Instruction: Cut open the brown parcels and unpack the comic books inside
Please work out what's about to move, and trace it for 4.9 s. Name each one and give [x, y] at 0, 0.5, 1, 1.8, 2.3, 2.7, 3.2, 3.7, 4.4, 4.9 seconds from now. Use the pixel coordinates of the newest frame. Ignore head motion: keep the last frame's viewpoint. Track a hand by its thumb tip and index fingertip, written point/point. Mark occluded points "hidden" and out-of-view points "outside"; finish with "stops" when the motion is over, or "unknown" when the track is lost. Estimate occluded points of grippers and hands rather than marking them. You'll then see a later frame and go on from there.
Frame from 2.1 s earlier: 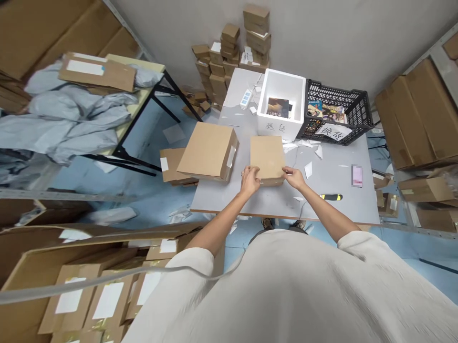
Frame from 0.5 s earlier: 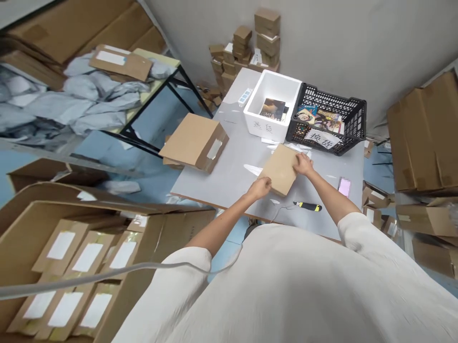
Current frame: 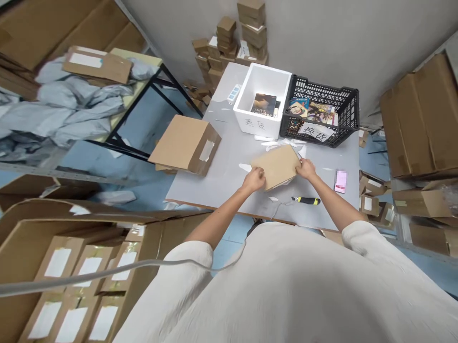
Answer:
small brown cardboard parcel: [276, 167] [278, 170] [279, 170] [285, 164] [284, 166] [283, 172] [283, 168] [283, 172] [286, 160] [286, 165]
left hand: [262, 179]/[265, 172] [261, 168]/[262, 155] [265, 155]/[260, 146] [264, 163]/[263, 156] unknown
right hand: [296, 167]/[298, 162] [298, 177]/[301, 171] [300, 161]/[306, 156] [303, 170]/[309, 163] [301, 175]/[311, 157] [301, 175]/[307, 163] [302, 175]/[307, 175] [301, 175]/[304, 168] [304, 162]/[315, 153] [305, 173]/[308, 170]

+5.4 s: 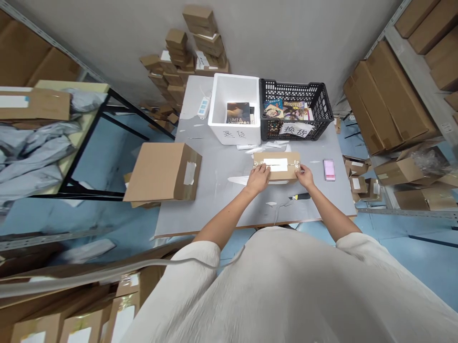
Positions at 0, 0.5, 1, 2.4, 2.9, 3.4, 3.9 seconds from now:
small brown cardboard parcel: [276, 166] [260, 162] [252, 160] [286, 161] [279, 158] [258, 161] [247, 166]
left hand: [267, 178]/[272, 168] [266, 169]/[269, 160] [238, 165]/[242, 156] [274, 168]/[279, 162] [285, 171]/[285, 168] [251, 165]/[251, 154] [227, 178]/[228, 164]
right hand: [294, 168]/[296, 165] [277, 160]/[277, 156] [262, 168]/[267, 158] [296, 167]/[302, 156] [292, 164]/[294, 155] [279, 172]/[280, 170] [266, 176]/[268, 171]

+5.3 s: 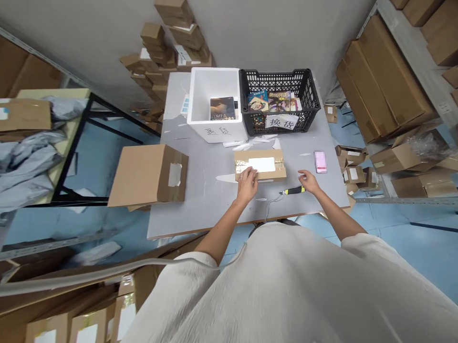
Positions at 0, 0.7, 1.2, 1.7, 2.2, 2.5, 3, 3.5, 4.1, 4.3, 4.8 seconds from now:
black and yellow utility knife: [293, 191] [291, 191] [298, 183] [302, 171] [247, 163] [240, 165] [238, 166] [240, 166] [256, 165] [262, 165] [293, 162]
right hand: [300, 177]/[296, 173] [297, 194]/[292, 189] [302, 189]/[298, 183] [310, 176]/[305, 170] [261, 163]/[260, 162] [256, 164]/[257, 163] [255, 164]/[256, 163] [257, 164]/[260, 163] [268, 163]/[271, 164] [274, 163]/[276, 164] [302, 162]/[302, 163]

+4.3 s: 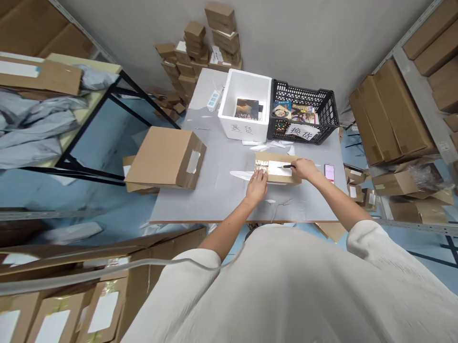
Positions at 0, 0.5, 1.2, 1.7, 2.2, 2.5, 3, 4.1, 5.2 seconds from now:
black and yellow utility knife: [289, 166] [312, 169] [314, 171] [308, 172] [304, 170] [307, 175] [305, 176] [307, 177] [313, 170]
left hand: [264, 184]/[267, 172] [266, 182]/[267, 171] [284, 179]/[286, 169] [281, 182]/[284, 172] [280, 184]/[284, 173] [281, 184]/[285, 174] [281, 184]/[286, 175] [283, 170]/[288, 159] [285, 168]/[283, 158]
right hand: [292, 167]/[292, 169] [316, 171]/[315, 172] [318, 174]/[316, 177] [312, 175]/[310, 177] [310, 171]/[304, 171] [311, 177]/[308, 179] [309, 179]/[304, 179] [309, 180]/[305, 174] [314, 175]/[314, 168]

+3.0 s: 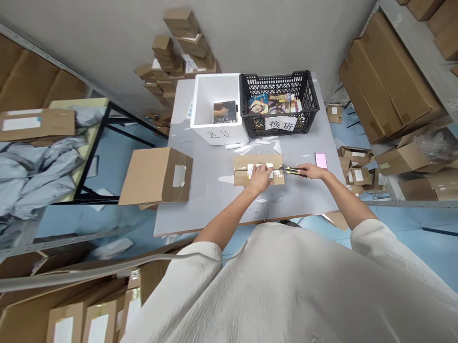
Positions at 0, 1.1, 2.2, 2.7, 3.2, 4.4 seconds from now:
black and yellow utility knife: [292, 170] [294, 170] [300, 161] [274, 154] stops
left hand: [268, 182]/[272, 172] [268, 167]/[272, 155] [269, 165]/[266, 155] [261, 178]/[257, 167] [253, 178]/[254, 177] [269, 179]/[264, 165]
right hand: [295, 173]/[293, 173] [296, 174]/[293, 167] [301, 167]/[302, 159] [277, 161]/[275, 153] [276, 161]/[277, 156] [276, 162]/[278, 158]

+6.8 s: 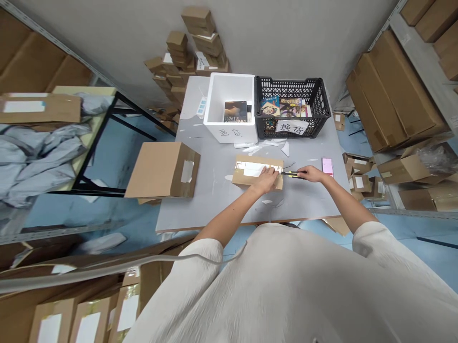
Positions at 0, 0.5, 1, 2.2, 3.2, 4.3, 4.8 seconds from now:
small brown cardboard parcel: [258, 172] [258, 173] [257, 172] [258, 173] [260, 173] [273, 184] [270, 176]
black and yellow utility knife: [293, 173] [291, 177] [296, 173] [292, 176] [284, 174] [296, 164] [293, 169]
left hand: [274, 187]/[279, 175] [274, 187]/[279, 176] [275, 185]/[281, 167] [273, 171]/[273, 160] [250, 188]/[243, 169] [257, 177]/[250, 165] [260, 192]/[252, 169]
right hand: [295, 175]/[295, 177] [294, 178]/[296, 182] [294, 174]/[298, 177] [295, 181]/[293, 175] [283, 180]/[283, 174] [292, 168]/[295, 165] [292, 174]/[294, 172]

